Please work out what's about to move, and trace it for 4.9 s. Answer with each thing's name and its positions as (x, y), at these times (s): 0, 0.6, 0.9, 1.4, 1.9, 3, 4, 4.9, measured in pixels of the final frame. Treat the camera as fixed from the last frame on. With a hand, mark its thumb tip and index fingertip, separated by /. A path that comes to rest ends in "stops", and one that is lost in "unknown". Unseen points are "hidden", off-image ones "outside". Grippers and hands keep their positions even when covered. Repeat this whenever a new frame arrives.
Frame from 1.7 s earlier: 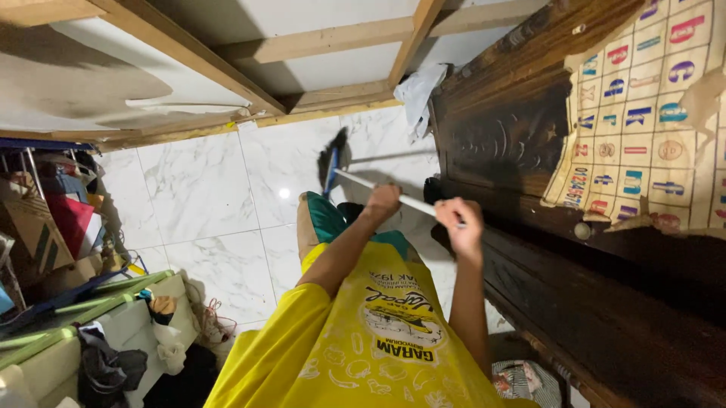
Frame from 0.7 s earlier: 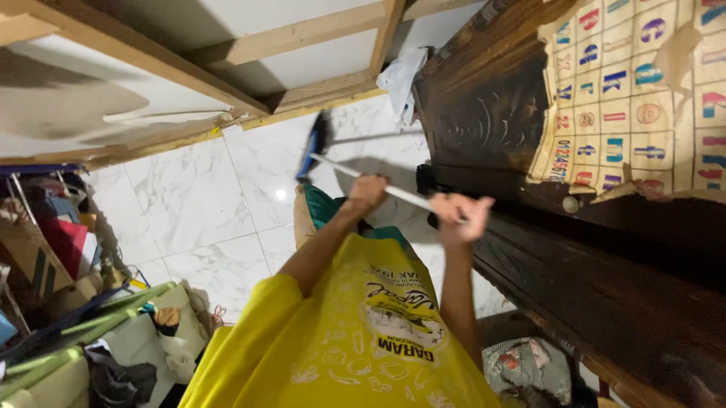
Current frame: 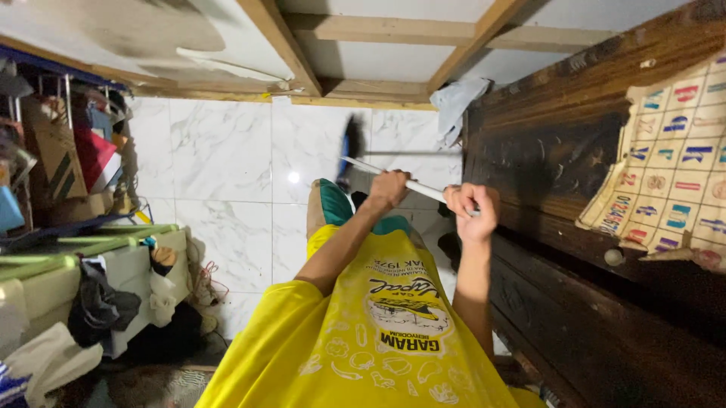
blue broom with white handle: (370, 169) (348, 179) (323, 167) (295, 189) (255, 180) (241, 192) (285, 192) (347, 189)
left hand: (409, 186)/(408, 183) (390, 198)/(391, 194) (379, 189)/(373, 184) (340, 200)/(339, 195) (304, 197)/(304, 193) (293, 205)/(292, 200) (333, 212)/(334, 207) (383, 212)/(382, 203)
right hand: (484, 186)/(475, 210) (452, 197)/(449, 218) (456, 187)/(445, 207) (367, 198)/(372, 221) (350, 193)/(346, 215) (332, 201)/(326, 226) (387, 228)/(368, 248) (455, 240)/(432, 259)

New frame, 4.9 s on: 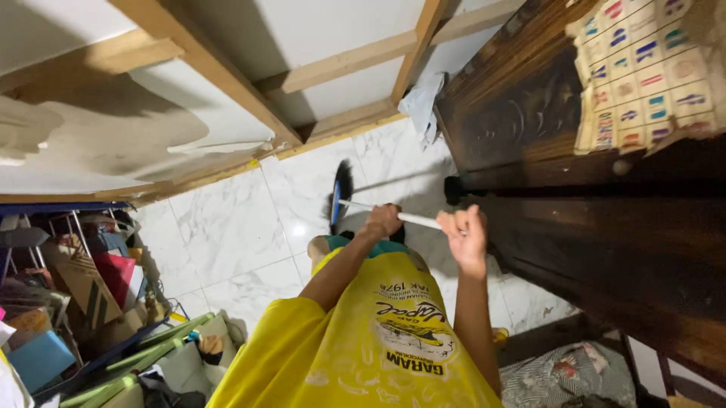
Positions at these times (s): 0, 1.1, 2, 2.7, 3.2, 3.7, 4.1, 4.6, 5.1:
blue broom with white handle: (365, 206) (394, 178) (391, 174) (415, 170) (442, 179) (368, 197) (414, 183) (329, 211) (333, 205)
left hand: (403, 217)/(398, 209) (423, 195)/(422, 192) (417, 196)/(415, 193) (441, 193)/(436, 192) (459, 196)/(456, 196) (399, 207)/(395, 202) (446, 195)/(444, 195) (364, 213)/(360, 209) (382, 211)/(377, 208)
right hand: (481, 205)/(469, 231) (525, 177)/(521, 201) (501, 181)/(501, 204) (550, 179)/(539, 203) (550, 182)/(551, 209) (489, 183)/(492, 206) (549, 164)/(543, 194) (420, 185)/(433, 207) (439, 179)/(443, 209)

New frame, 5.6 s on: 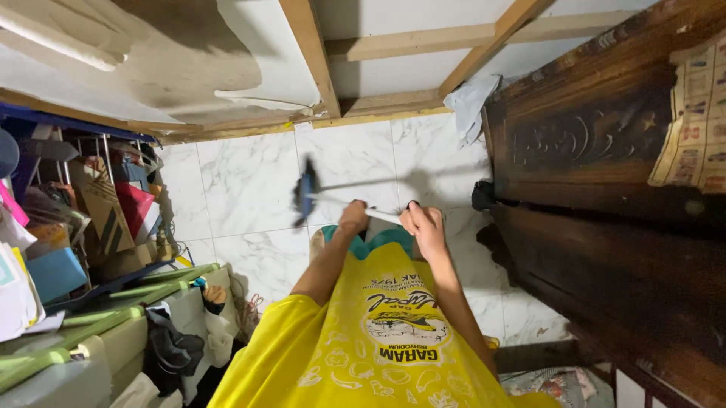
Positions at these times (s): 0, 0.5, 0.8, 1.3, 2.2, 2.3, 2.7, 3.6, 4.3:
blue broom with white handle: (337, 202) (340, 196) (318, 206) (391, 181) (398, 180) (379, 178) (438, 197) (476, 217) (475, 253)
left hand: (368, 214)/(367, 210) (381, 211)/(378, 207) (362, 215)/(354, 210) (427, 204)/(417, 201) (422, 210)/(420, 210) (403, 206)/(402, 203) (449, 234)/(444, 226) (459, 257)/(461, 249) (449, 280)/(445, 275)
right hand: (415, 202)/(424, 229) (449, 202)/(449, 229) (420, 203)/(425, 228) (485, 218)/(476, 244) (513, 245)/(503, 263) (495, 240)/(488, 259) (535, 259)/(526, 280) (572, 333)/(539, 342) (521, 355)/(496, 367)

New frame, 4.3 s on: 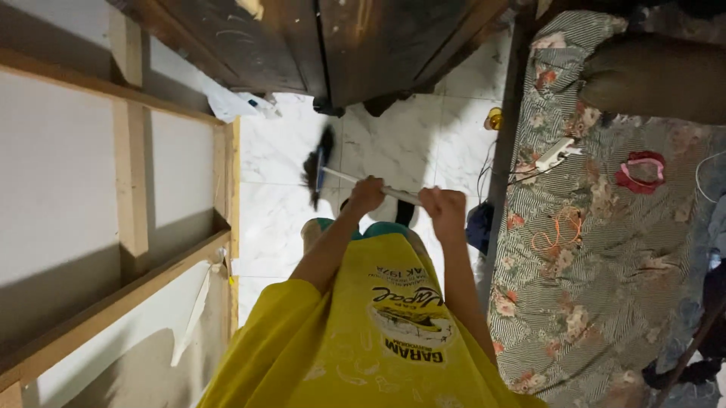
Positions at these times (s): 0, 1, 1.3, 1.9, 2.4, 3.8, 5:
blue broom with white handle: (346, 177) (425, 173) (396, 176) (477, 169) (502, 194) (505, 174) (504, 287)
left hand: (384, 188)/(379, 189) (452, 202)/(448, 198) (415, 200)/(411, 196) (481, 206)/(474, 200) (486, 228)/(482, 224) (459, 215)/(459, 209) (442, 296)/(442, 291)
right hand: (436, 187)/(444, 214) (579, 216)/(564, 240) (523, 209)/(515, 235) (626, 241)/(596, 258) (618, 268)/(597, 288) (551, 285)/(533, 292) (522, 393)/(499, 397)

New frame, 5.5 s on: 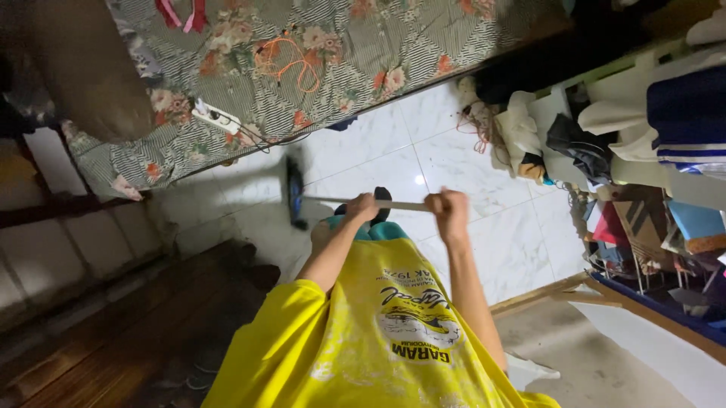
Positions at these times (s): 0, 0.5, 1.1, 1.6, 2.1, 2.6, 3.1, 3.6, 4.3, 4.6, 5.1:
blue broom with white handle: (335, 201) (409, 177) (469, 189) (459, 151) (509, 191) (475, 174) (493, 172) (528, 229) (533, 261) (568, 301) (540, 314)
left hand: (377, 203)/(372, 203) (435, 198)/(430, 199) (468, 221)/(464, 218) (445, 196)/(447, 191) (486, 235)/(487, 233) (440, 209)/(440, 208) (454, 205)/(455, 200) (488, 254)/(486, 250) (482, 282)/(482, 275) (510, 316)/(507, 308) (481, 321)/(479, 315)
right hand: (446, 188)/(451, 209) (529, 213)/(525, 240) (575, 267)/(552, 285) (551, 272)/(519, 278) (614, 342)/(569, 328) (530, 289)/(498, 288) (541, 283)/(512, 283) (592, 329)/(561, 335) (566, 370)/(543, 368) outside outside

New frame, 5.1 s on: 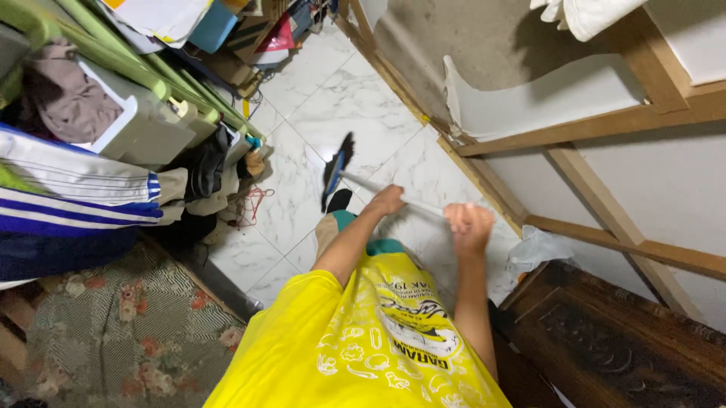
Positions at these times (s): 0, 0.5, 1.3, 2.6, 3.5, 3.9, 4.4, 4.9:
blue broom with white handle: (368, 186) (316, 133) (295, 97) (370, 68) (363, 89) (380, 97) (363, 94) (438, 157)
left hand: (406, 200)/(402, 197) (359, 167)/(355, 162) (329, 142)/(332, 140) (394, 123)/(391, 128) (393, 146)/(391, 142) (391, 153)/(398, 151) (373, 153)/(374, 149) (436, 205)/(436, 203)
right hand: (472, 201)/(472, 227) (412, 159)/(414, 187) (380, 126)/(377, 147) (486, 138)/(468, 155) (486, 153)/(471, 168) (470, 141)/(457, 167) (452, 176)/(437, 195) (529, 247)/(512, 267)

